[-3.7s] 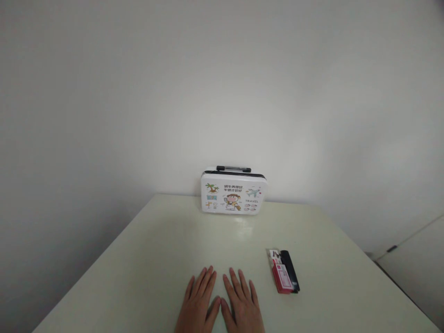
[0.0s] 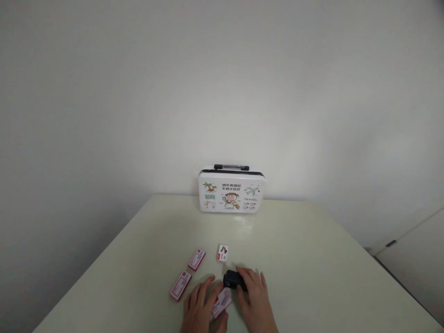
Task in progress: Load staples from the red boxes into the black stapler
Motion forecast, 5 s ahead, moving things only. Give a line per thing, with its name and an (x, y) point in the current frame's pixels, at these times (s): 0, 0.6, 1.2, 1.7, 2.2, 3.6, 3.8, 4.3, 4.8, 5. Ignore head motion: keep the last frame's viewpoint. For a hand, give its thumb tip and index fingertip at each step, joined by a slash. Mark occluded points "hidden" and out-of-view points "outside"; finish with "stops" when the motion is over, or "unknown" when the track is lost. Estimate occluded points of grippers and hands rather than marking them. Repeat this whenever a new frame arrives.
black stapler: (235, 280) (246, 278) (250, 277) (250, 277) (250, 277) (240, 274) (231, 272) (235, 276) stops
red staple box with picture label: (221, 302) (217, 309) (226, 307) (228, 297) (219, 298) (231, 301) (231, 301) (221, 307) (204, 296) (192, 288)
red staple box: (180, 285) (180, 285) (180, 285) (180, 285) (180, 285) (180, 285) (180, 285) (180, 285) (180, 285) (183, 276)
left hand: (218, 313)/(222, 285) (218, 312)/(223, 284) (225, 323)/(226, 301) (224, 311)/(225, 286) (224, 310)/(223, 290) (231, 315)/(227, 280) (231, 314)/(229, 282) (224, 318)/(223, 301) (206, 299)/(206, 285) (194, 287)/(190, 281)
right hand: (239, 287)/(236, 268) (275, 264)/(269, 257) (233, 301)/(238, 313) (236, 283)/(234, 279) (222, 288)/(219, 290) (253, 273)/(251, 267) (237, 276)/(238, 269) (240, 282)/(238, 275) stops

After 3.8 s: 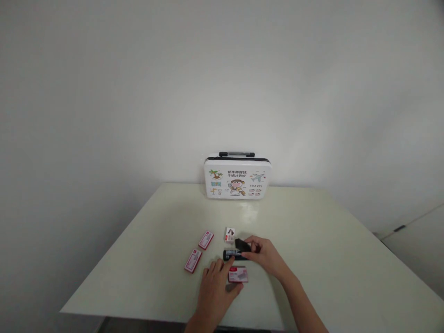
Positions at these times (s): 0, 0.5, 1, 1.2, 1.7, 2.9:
black stapler: (238, 251) (242, 254) (243, 254) (243, 254) (248, 241) (176, 237)
red staple box with picture label: (238, 275) (229, 280) (214, 270) (202, 264) (217, 254) hidden
red staple box: (193, 261) (193, 261) (193, 261) (194, 253) hidden (152, 261)
red staple box: (206, 240) (206, 240) (206, 240) (206, 240) (211, 237) (160, 240)
left hand: (238, 285)/(236, 259) (233, 288)/(231, 275) (216, 272)/(215, 261) (205, 263)/(200, 257) (219, 254)/(216, 237) (187, 256)/(190, 242)
right hand: (244, 254)/(245, 248) (246, 259)/(244, 253) (247, 259)/(245, 253) (247, 260)/(246, 254) (247, 241)/(251, 242) (224, 253)/(228, 237)

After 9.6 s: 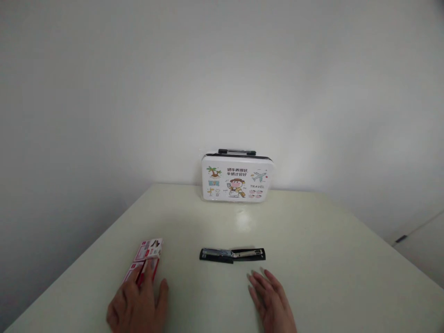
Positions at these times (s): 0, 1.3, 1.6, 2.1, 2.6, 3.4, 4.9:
black stapler: (232, 254) (232, 254) (232, 254) (232, 254) (232, 254) (237, 265) (241, 273)
red staple box with picture label: (148, 271) (239, 292) (227, 295) (230, 294) (241, 292) (235, 302) (235, 302)
left hand: (162, 284)/(154, 264) (217, 305)/(220, 279) (217, 306)/(220, 279) (218, 306)/(220, 280) (220, 294)/(222, 280) (219, 281)/(218, 270) (222, 289)/(221, 278)
right hand: (269, 281)/(263, 273) (257, 285)/(262, 294) (241, 291)/(236, 294) (245, 292)/(239, 294) (255, 305)/(247, 289) (232, 279)/(226, 279) (260, 274)/(256, 259)

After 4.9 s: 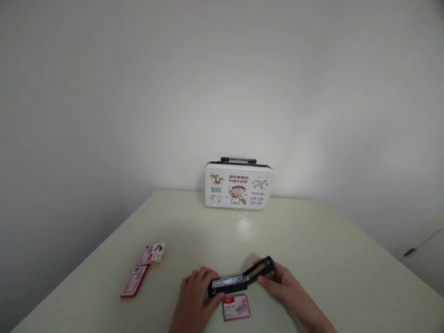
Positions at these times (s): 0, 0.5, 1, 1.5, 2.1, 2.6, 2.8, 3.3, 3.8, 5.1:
black stapler: (241, 278) (230, 281) (253, 280) (231, 283) (230, 283) (231, 283) (232, 281) (231, 283) (232, 283) (284, 268)
red staple box with picture label: (236, 307) (236, 307) (210, 296) (220, 295) (300, 282) stops
red staple box: (135, 280) (135, 280) (135, 280) (135, 280) (179, 302) (220, 293) (300, 277) stops
red staple box: (146, 254) (146, 254) (146, 254) (146, 254) (146, 254) (146, 254) (154, 264) (175, 291) (221, 290) (278, 276)
small white box: (157, 253) (157, 253) (157, 253) (157, 253) (157, 253) (157, 253) (157, 253) (157, 253) (157, 253) (270, 253)
left hand: (223, 294)/(221, 283) (211, 294)/(218, 276) (206, 317)/(219, 282) (217, 304)/(214, 265) (178, 318)/(176, 281) (220, 309)/(223, 267) (167, 252)/(170, 238) (172, 302)/(173, 274) (214, 300)/(213, 268) (265, 250)/(263, 246)
right hand: (260, 277)/(256, 264) (240, 288)/(234, 278) (250, 280)/(249, 270) (229, 283)/(230, 271) (228, 284)/(231, 274) (229, 283)/(231, 272) (230, 283)/(232, 273) (230, 283)/(232, 273) (233, 287)/(236, 272) (283, 293)/(277, 281)

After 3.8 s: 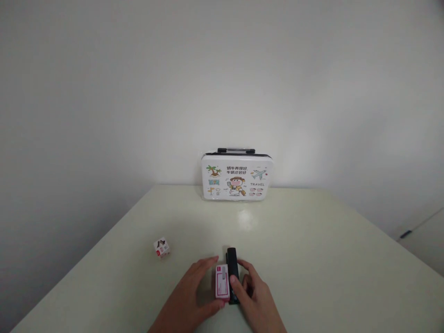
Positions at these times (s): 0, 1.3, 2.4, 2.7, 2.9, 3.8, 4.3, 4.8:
black stapler: (233, 274) (285, 257) (309, 250) stops
red staple box: (222, 281) (279, 265) (304, 257) stops
small white box: (162, 247) (271, 243) (289, 238) stops
left hand: (215, 292)/(213, 260) (266, 240)/(263, 236) (221, 285)/(222, 260) stops
right hand: (234, 279)/(237, 263) (285, 282)/(278, 270) (229, 284)/(230, 258) stops

